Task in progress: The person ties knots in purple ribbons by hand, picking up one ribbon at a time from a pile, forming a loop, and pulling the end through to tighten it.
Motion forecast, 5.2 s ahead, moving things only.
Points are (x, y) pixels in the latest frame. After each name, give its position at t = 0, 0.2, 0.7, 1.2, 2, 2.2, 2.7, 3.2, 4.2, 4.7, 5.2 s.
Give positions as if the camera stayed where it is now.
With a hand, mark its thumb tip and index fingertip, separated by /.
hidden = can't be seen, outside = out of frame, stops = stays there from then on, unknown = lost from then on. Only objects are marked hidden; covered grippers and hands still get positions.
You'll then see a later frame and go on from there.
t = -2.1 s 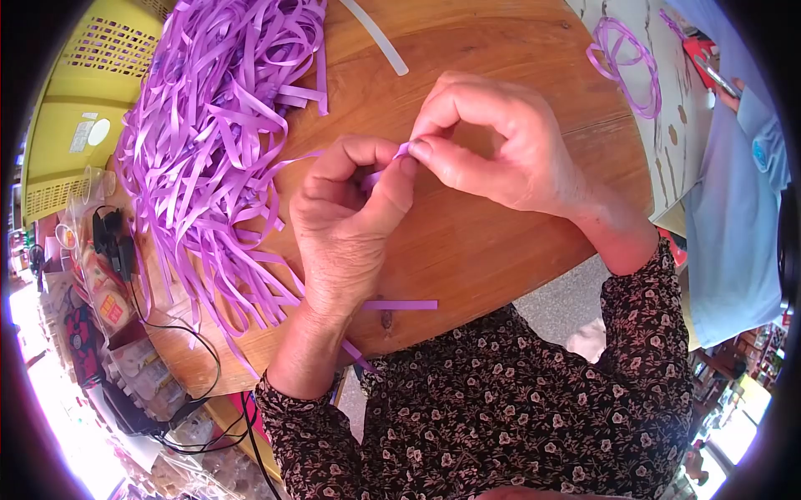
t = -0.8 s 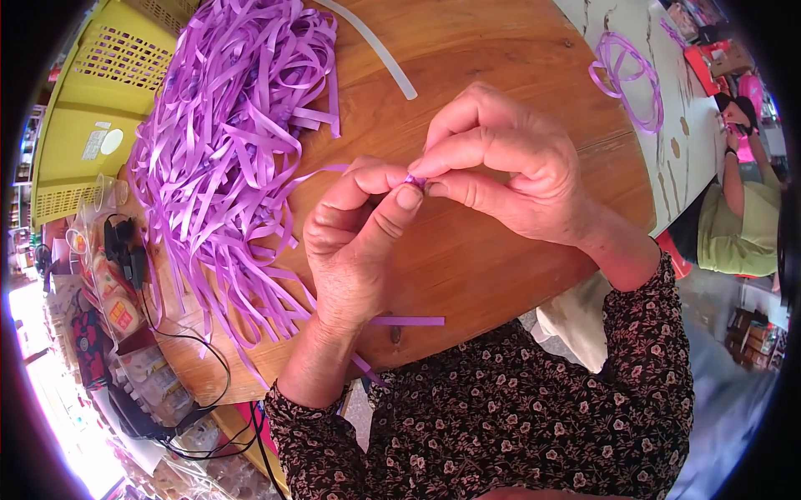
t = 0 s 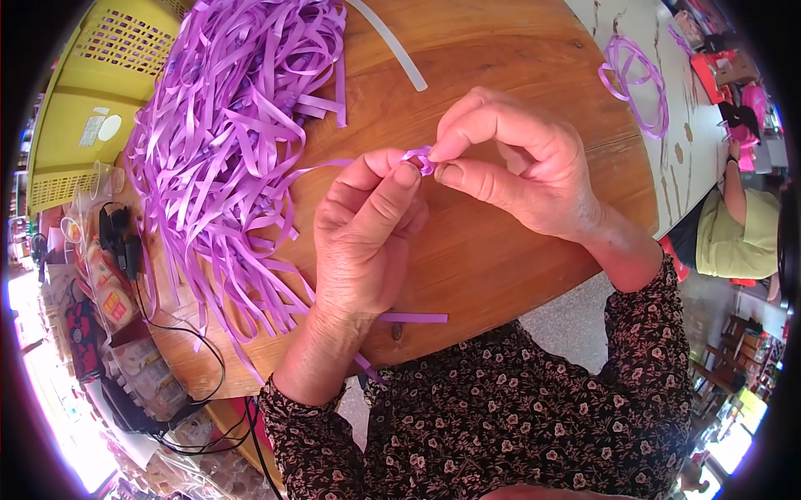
purple satin ribbon: (418, 159) (419, 159) (434, 163) (439, 156) (436, 177) (440, 174) (434, 163) (425, 168) (416, 165) (418, 166) (333, 121)
left hand: (397, 168)/(413, 157) (401, 171)/(409, 159) (430, 183)/(427, 160) (423, 185)/(420, 165) (426, 185)/(423, 173) (428, 185)/(425, 175) (409, 179)/(407, 170) (408, 179)/(405, 170) (383, 174)/(380, 163) (389, 176)/(382, 165) (276, 177)/(291, 148)
right hand: (448, 182)/(445, 165) (447, 175)/(441, 152) (468, 160)/(462, 157) (475, 144)/(473, 135) (458, 181)/(452, 169) (471, 167)/(463, 164) (492, 151)/(472, 134) (461, 169)/(445, 149) (452, 182)/(435, 136) (465, 165)/(471, 157) (374, 260)/(322, 173)

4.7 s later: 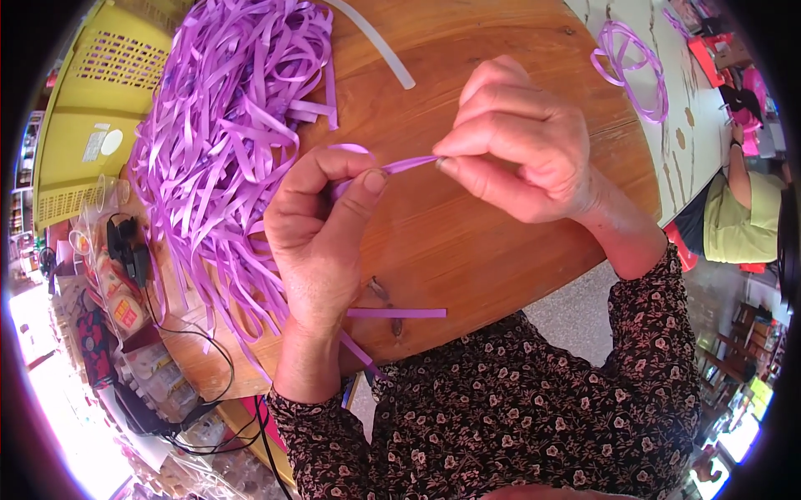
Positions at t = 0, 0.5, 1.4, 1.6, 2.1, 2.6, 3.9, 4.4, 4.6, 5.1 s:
purple satin ribbon: (404, 165) (306, 131) (399, 190) (418, 159) (376, 160) (393, 156) (407, 182) (391, 157) (392, 158) (403, 145)
left hand: (377, 176)/(369, 166) (258, 187)/(270, 159) (341, 170)/(283, 109) (400, 159)/(407, 143) (338, 172)/(321, 119) (369, 164)/(373, 158) (372, 159)/(371, 153) (344, 155)/(342, 151) (343, 150)/(341, 145) (400, 174)/(402, 161)
right hand: (452, 161)/(455, 153) (366, 258)/(311, 177) (434, 151)/(394, 131) (431, 150)/(397, 126) (442, 147)/(421, 136) (436, 155)/(418, 139) (439, 202)/(430, 192) (443, 170)/(432, 157) (445, 176)/(435, 171) (428, 178)/(391, 150)

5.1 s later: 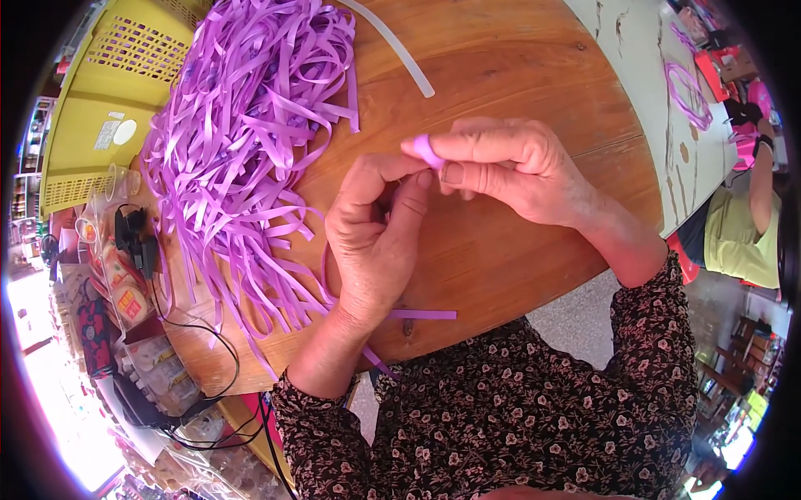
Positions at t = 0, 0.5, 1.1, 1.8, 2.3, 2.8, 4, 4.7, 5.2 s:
purple satin ribbon: (425, 150) (419, 150) (423, 155) (420, 175) (433, 178) (429, 166) (422, 158) (429, 167) (425, 172)
left hand: (420, 178)/(423, 165) (418, 179)/(426, 164) (430, 176)/(427, 164) (417, 173)/(422, 172) (437, 187)/(436, 180) (430, 180)/(427, 167) (421, 169)/(418, 160) (414, 189)/(418, 169) (410, 186)/(421, 170)
right hand: (448, 182)/(415, 154) (444, 173)/(410, 145) (443, 173)/(425, 151) (455, 180)/(426, 158) (457, 170)/(448, 140) (448, 161)/(444, 163) (443, 156)/(451, 147) (444, 157)/(435, 164) (450, 172)/(438, 151)

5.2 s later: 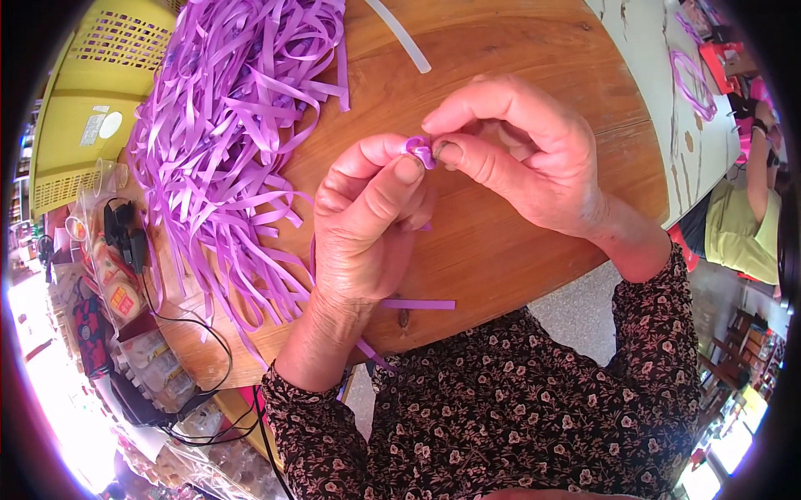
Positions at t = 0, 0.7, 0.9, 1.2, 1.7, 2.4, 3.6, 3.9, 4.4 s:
purple satin ribbon: (421, 151) (431, 152) (440, 155) (443, 148) (446, 140) hidden (397, 193) (393, 199) (434, 161)
left hand: (404, 168)/(416, 149) (423, 173)/(419, 149) (436, 180)/(429, 151) (435, 177)/(428, 146) (430, 171)/(436, 153) unknown
right hand: (448, 152)/(435, 128) (463, 156)/(460, 148) (463, 154)/(470, 148) (464, 141)/(468, 137) (470, 134)/(469, 127) (481, 121)/(467, 89) (460, 180)/(433, 139) (476, 175)/(472, 156) (478, 164)/(479, 148)

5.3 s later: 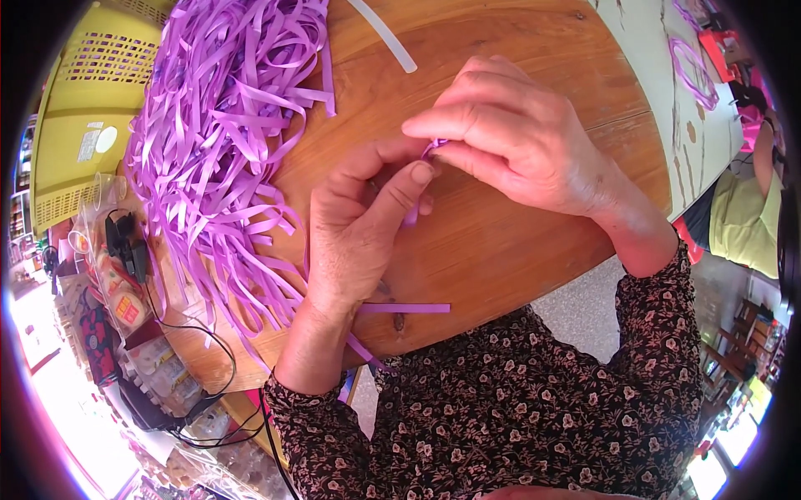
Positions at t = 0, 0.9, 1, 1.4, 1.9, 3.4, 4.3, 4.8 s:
purple satin ribbon: (432, 149) (425, 150) (427, 150) (424, 156) (390, 207) (437, 161) (422, 170) (407, 146)
left hand: (419, 170)/(424, 145) (416, 171)/(416, 151) (418, 171)/(418, 149) (429, 171)/(422, 146) (429, 179)/(422, 182) (428, 181)/(428, 171) (419, 175)/(418, 165) (373, 167)/(369, 160)
right hand: (445, 150)/(426, 129) (457, 141)/(442, 125) (459, 138)/(445, 129) (459, 147)/(447, 143) (462, 163)/(450, 165) (471, 147)/(458, 147) (466, 187)/(441, 159) (488, 93)/(484, 76)

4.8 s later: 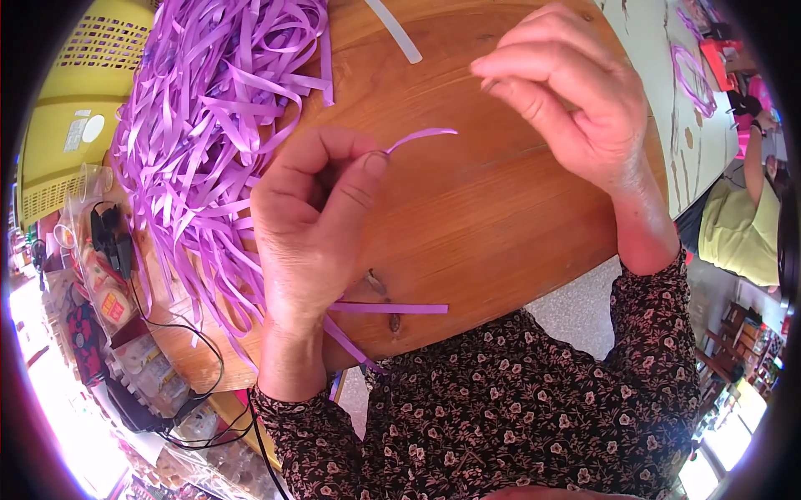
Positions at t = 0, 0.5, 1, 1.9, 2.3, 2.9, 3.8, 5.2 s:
purple satin ribbon: (413, 136) (431, 156) (427, 138) (407, 135) (396, 220) (416, 150) (413, 142) (441, 136)
left hand: (375, 157)/(371, 150) (402, 170)/(403, 157) (396, 155)/(394, 136) (403, 157)/(407, 145) (407, 161)/(409, 152) (421, 163)/(413, 156) (401, 166)/(402, 143) (413, 168)/(409, 154)
right hand: (505, 85)/(503, 67) (470, 153)/(460, 136) (462, 176)/(419, 141) (430, 158)/(407, 127) (457, 174)/(412, 141) (448, 161)/(436, 126) (438, 143)/(426, 123) (477, 120)/(463, 117)

